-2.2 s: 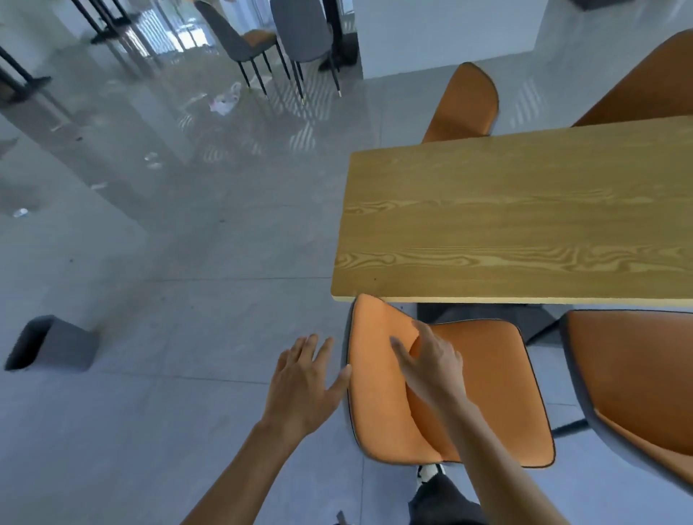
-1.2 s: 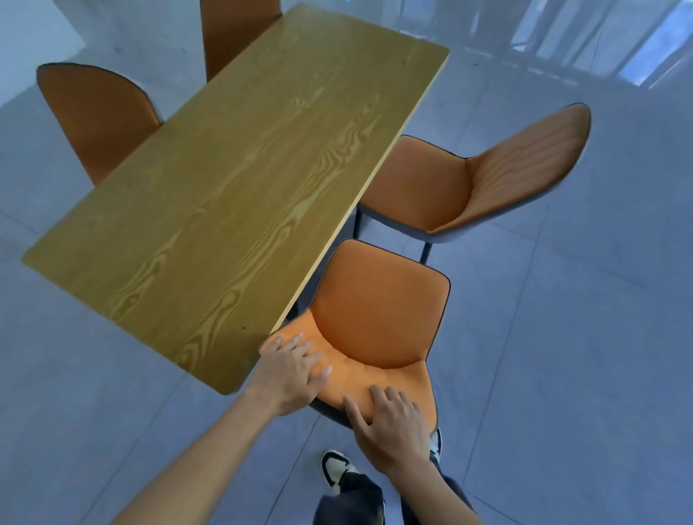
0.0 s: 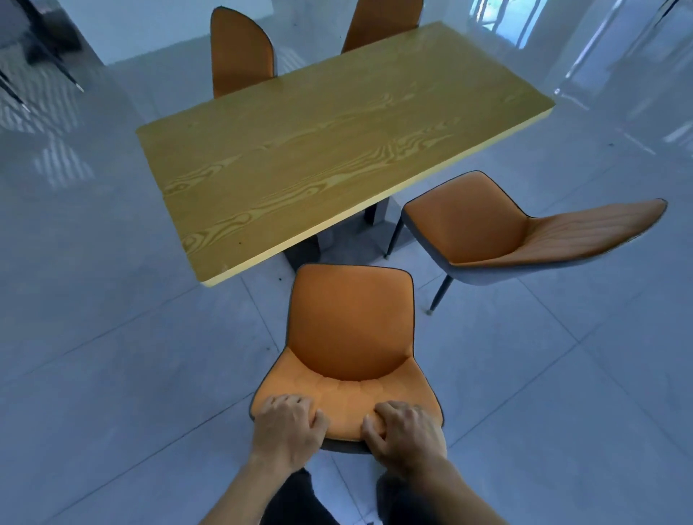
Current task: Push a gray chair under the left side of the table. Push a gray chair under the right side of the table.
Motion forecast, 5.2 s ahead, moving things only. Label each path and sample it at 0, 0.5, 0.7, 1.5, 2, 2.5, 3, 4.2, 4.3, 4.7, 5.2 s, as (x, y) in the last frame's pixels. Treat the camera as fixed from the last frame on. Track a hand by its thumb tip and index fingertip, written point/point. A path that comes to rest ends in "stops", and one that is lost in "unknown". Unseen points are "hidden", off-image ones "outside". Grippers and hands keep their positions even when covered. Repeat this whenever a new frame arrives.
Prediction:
orange chair with gray back: (349, 357) (353, 371) (359, 367) (371, 320) (363, 313) (356, 308) (353, 304) (349, 273) stops
left hand: (317, 407)/(308, 423) (341, 432)/(329, 432) (356, 430)/(341, 445) (393, 350)/(386, 364) (384, 334)/(375, 341) (381, 327)/(376, 347) (371, 386)/(347, 364) outside outside outside outside
right hand: (365, 416)/(383, 431) (394, 430)/(417, 442) (407, 421)/(424, 428) (434, 330)/(444, 332) (426, 314)/(437, 317) (424, 307)/(440, 312) (421, 325)/(431, 320) (30, 330)/(57, 298) (23, 290)/(52, 264) outside/(9, 206) outside

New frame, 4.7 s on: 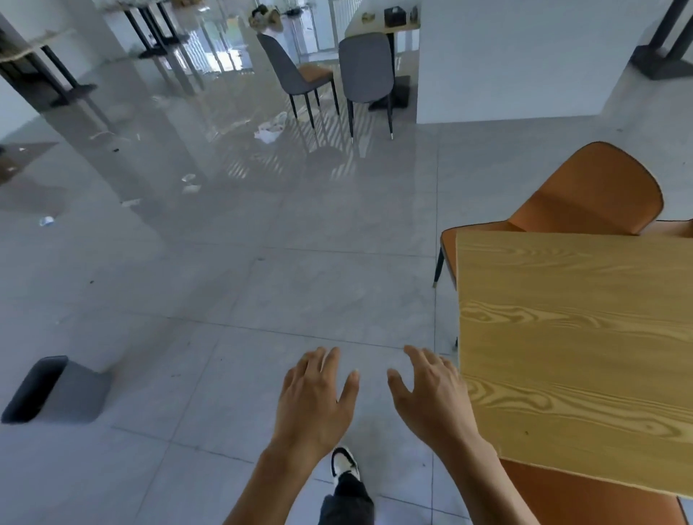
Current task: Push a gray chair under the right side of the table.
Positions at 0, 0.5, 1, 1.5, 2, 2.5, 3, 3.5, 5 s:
orange chair with gray back: (568, 206) (568, 206) (568, 206) (568, 206) (568, 206) (568, 206) (568, 206) (568, 206) (536, 221)
left hand: (353, 370)/(334, 341) (307, 233)/(304, 228) (359, 149)/(356, 148) (421, 95)/(422, 96) (470, 56)/(473, 57) (601, 54)/(609, 56) outside (672, 155)/(670, 176) (612, 147)/(608, 176)
right hand: (391, 366)/(406, 344) (328, 227)/(346, 221) (389, 147)/(405, 151) (455, 102)/(470, 109) (523, 76)/(535, 90) (622, 113)/(621, 134) (675, 149)/(661, 173) (625, 161)/(600, 179) (593, 139)/(579, 143)

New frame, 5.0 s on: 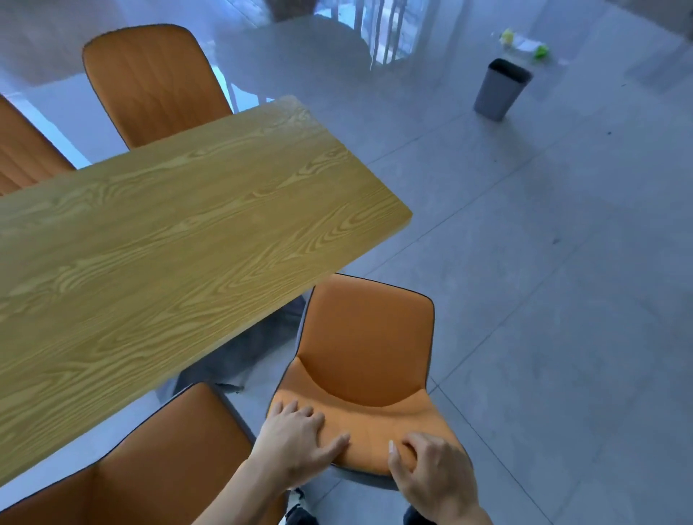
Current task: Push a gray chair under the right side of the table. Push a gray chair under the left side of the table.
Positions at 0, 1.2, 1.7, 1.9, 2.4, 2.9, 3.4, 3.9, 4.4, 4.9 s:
orange chair with gray back: (366, 379) (385, 402) (366, 382) (367, 382) (363, 377) (313, 411) stops
orange chair with gray back: (146, 471) (146, 471) (146, 471) (146, 471) (146, 471) (146, 471) (146, 471) (146, 471) (146, 471) outside
left hand: (350, 433)/(323, 423) (428, 485)/(399, 491) (393, 457)/(383, 483) (392, 456)/(380, 476) outside unknown
right hand: (390, 445)/(407, 458) (467, 449)/(487, 444) (437, 424)/(459, 420) (437, 420)/(460, 417) (438, 403)/(443, 391) outside outside outside outside outside

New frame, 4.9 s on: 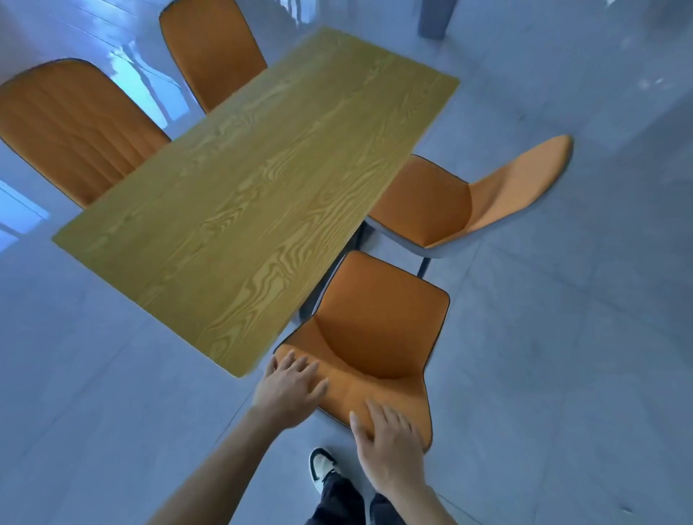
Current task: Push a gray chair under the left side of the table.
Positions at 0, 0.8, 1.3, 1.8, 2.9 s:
orange chair with gray back: (366, 346) (387, 373) (408, 363) (417, 355) (402, 319)
left hand: (326, 377)/(318, 357) (412, 463)/(387, 456) (470, 444)/(438, 439) (512, 426)/(473, 423) (482, 351)/(461, 359)
right hand: (356, 413)/(369, 399) (456, 436)/(461, 419) (498, 414)/(509, 414) (525, 382)/(524, 374) (498, 308)/(503, 301)

